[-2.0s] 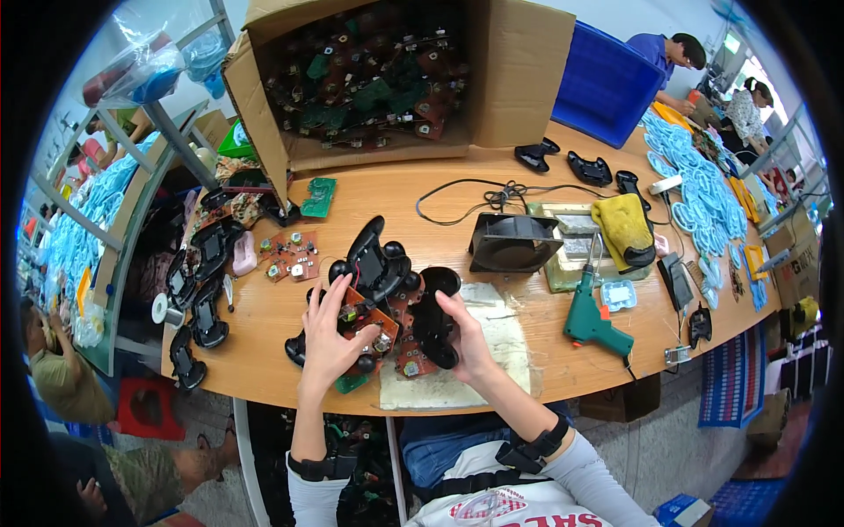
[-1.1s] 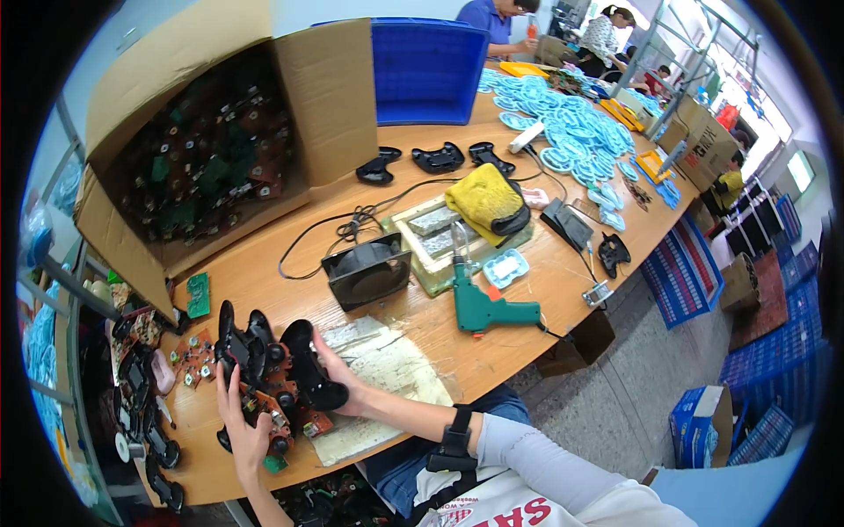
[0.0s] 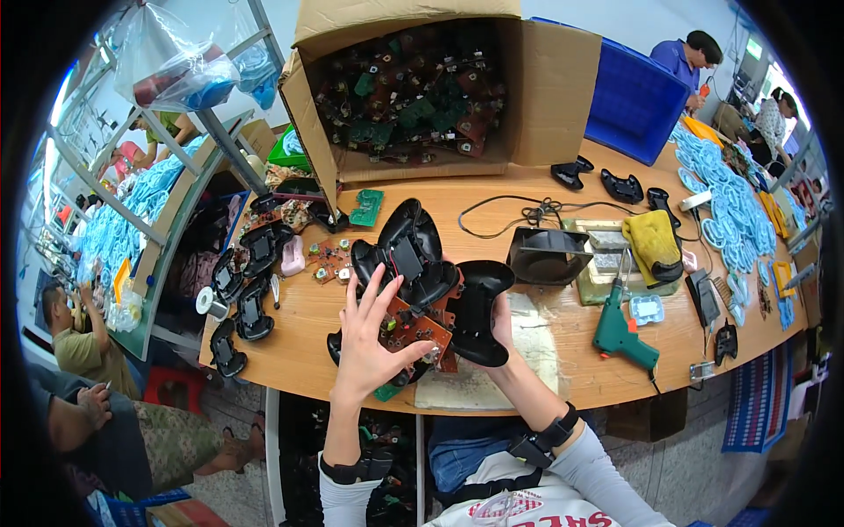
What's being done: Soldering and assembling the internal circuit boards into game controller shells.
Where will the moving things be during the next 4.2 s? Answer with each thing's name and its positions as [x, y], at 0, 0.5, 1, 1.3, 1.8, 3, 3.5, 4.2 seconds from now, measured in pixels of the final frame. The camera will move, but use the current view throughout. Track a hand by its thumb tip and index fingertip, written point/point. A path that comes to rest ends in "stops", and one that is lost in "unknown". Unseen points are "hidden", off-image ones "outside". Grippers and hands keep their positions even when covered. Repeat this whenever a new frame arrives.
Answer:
bunch of black controller shells with circuit boards: [422, 292] [476, 257] [416, 297] [413, 295] [411, 296] [645, 289] [759, 354] hidden
left hand: [433, 345]/[397, 281] [472, 335]/[441, 237] [411, 316]/[381, 271] [409, 318]/[384, 275] [388, 313]/[380, 277] [657, 372]/[661, 253] [740, 418]/[764, 352] unknown
right hand: [494, 269]/[442, 258] [588, 266]/[505, 214] [462, 261]/[425, 269] [457, 265]/[419, 276] [443, 275]/[410, 275] unknown

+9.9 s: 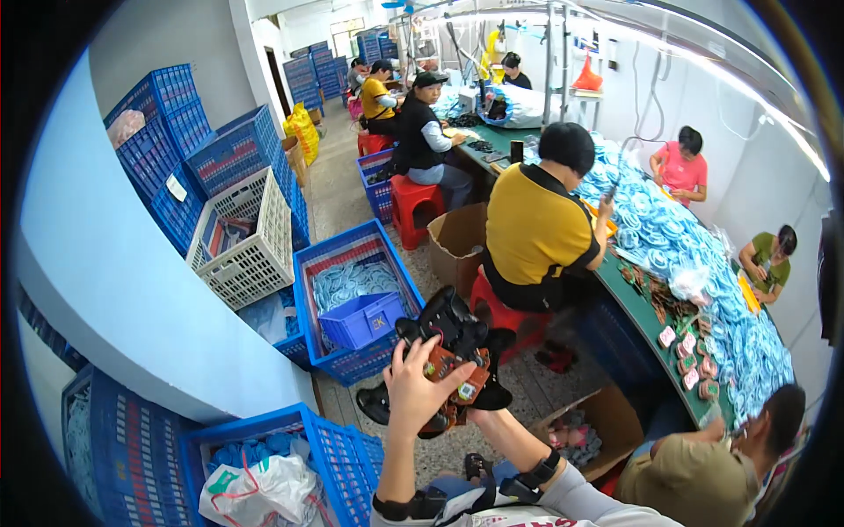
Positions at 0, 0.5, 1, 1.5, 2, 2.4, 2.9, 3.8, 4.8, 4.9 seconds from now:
bunch of black controller shells with circuit boards: [443, 364] [440, 195] [443, 161] [448, 146] [451, 139] [446, 143] [449, 143] [469, 121] stops
left hand: [473, 370]/[438, 339] [451, 159]/[434, 151] [456, 122]/[444, 119] [455, 114]/[447, 112] [445, 107]/[442, 108] [447, 112]/[444, 115] [454, 117]/[453, 120] [483, 97]/[475, 95] [467, 179]/[484, 167] [466, 195]/[484, 184]
right hand: [477, 343]/[452, 334] [458, 159]/[442, 156] [457, 130]/[445, 128] unknown

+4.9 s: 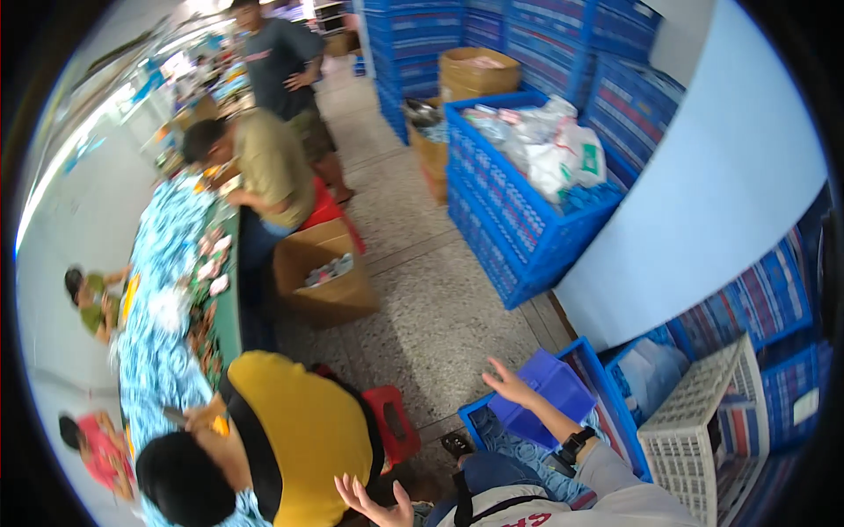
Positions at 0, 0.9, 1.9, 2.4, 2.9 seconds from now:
left hand: [392, 484]/[351, 478] [343, 180]/[325, 168] [462, 174]/[474, 178] [469, 282]/[484, 302] [541, 464]/[559, 471]
right hand: [486, 379]/[492, 362] [471, 192]/[474, 201] [422, 229]/[429, 253] [447, 404]/[454, 414] outside

